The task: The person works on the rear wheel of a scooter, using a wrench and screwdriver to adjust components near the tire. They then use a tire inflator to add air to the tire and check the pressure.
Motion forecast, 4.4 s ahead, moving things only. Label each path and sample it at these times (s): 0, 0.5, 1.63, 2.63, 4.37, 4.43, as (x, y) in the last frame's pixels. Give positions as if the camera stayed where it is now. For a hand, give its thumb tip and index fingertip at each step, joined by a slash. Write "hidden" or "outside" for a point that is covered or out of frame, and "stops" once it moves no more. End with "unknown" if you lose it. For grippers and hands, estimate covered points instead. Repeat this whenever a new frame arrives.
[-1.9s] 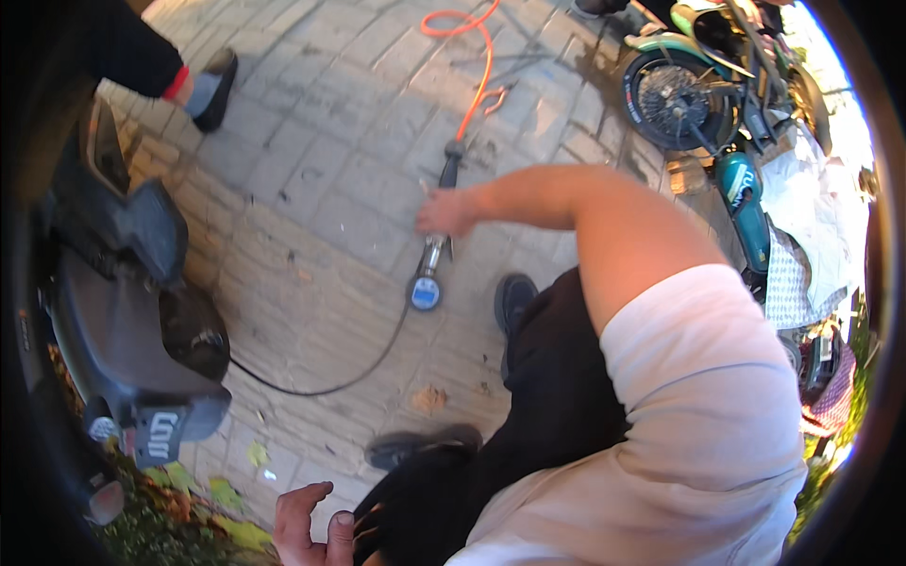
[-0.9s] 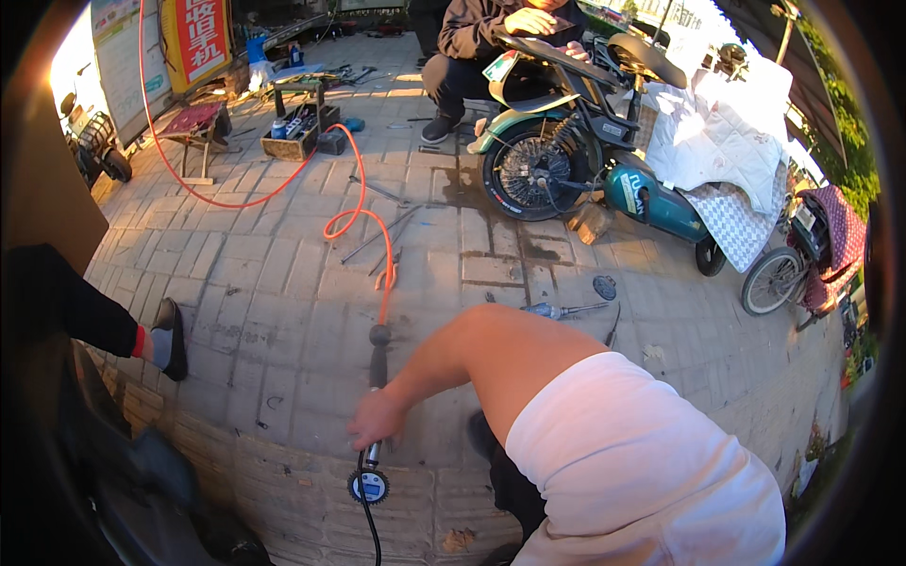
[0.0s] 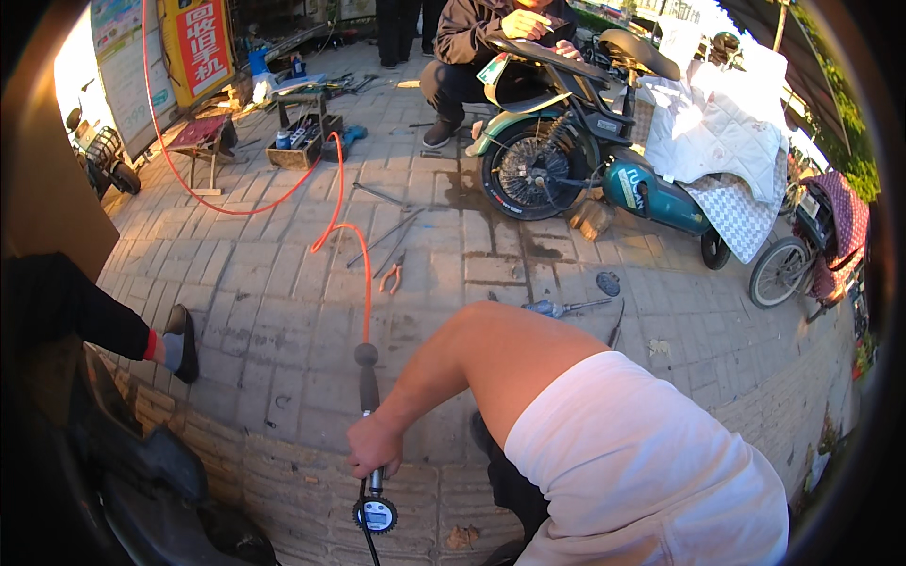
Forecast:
tire inflator with digital gauge: (374, 453) (377, 442) (362, 435) (338, 440) (367, 460) (370, 459)
left hand: outside outside (190, 398)/(197, 361) (342, 498)/(306, 482) (279, 526)/(264, 532) (275, 532)/(258, 541)
right hand: (392, 476)/(368, 467) (395, 457)/(374, 455) (377, 454)/(361, 454) (357, 447)/(345, 445) (388, 477)/(388, 463) (393, 476)/(391, 463)

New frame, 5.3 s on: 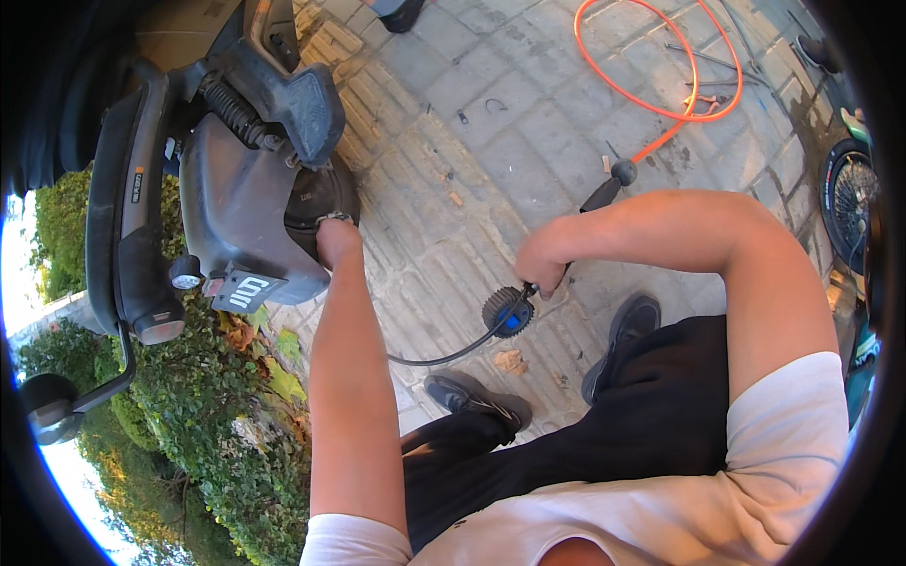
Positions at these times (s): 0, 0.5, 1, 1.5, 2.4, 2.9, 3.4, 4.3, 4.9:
black hose with metal air chuck: (335, 218) (415, 236) (367, 422) (322, 416) (314, 436) (312, 438) (312, 439) (309, 433) (307, 428)
small black valve cap: hidden hidden (457, 177) (384, 199) (343, 215) (339, 215) (341, 214) (345, 212) (336, 218)
left hand: (349, 218)/(339, 229) (426, 231)/(415, 232) (378, 439)/(373, 429) (335, 438)/(338, 427) (329, 451)/(336, 442) (329, 450)/(336, 441) (328, 450)/(337, 442) (326, 444)/(335, 438) (322, 442)/(330, 434)
right hand: (548, 299)/(545, 282) (552, 299)/(545, 286) (459, 179)/(462, 177) (385, 210)/(384, 201) (340, 218)/(342, 212) (339, 219)/(340, 216) (339, 219)/(340, 218) (339, 202)/(344, 206) (334, 219)/(336, 217)

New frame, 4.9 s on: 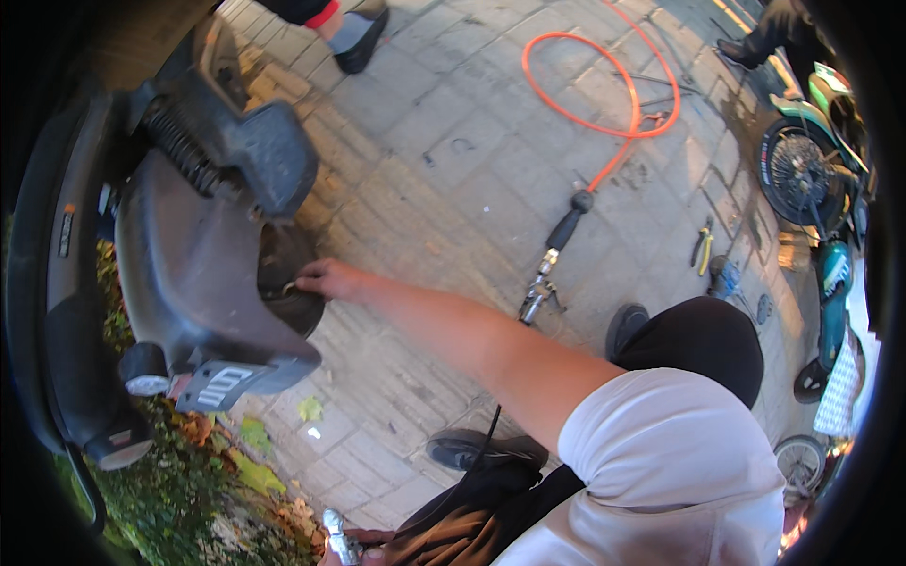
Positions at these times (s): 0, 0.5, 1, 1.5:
black hose with metal air chuck: (338, 536) (343, 522) (348, 505) (354, 487)
left hand: (368, 549)/(372, 536) (368, 547)/(372, 532) (369, 546)/(372, 530) (384, 519)/(385, 507)
right hand: (296, 286)/(295, 284) (292, 285)/(291, 285) (292, 290)/(291, 288) (418, 291)/(412, 282)

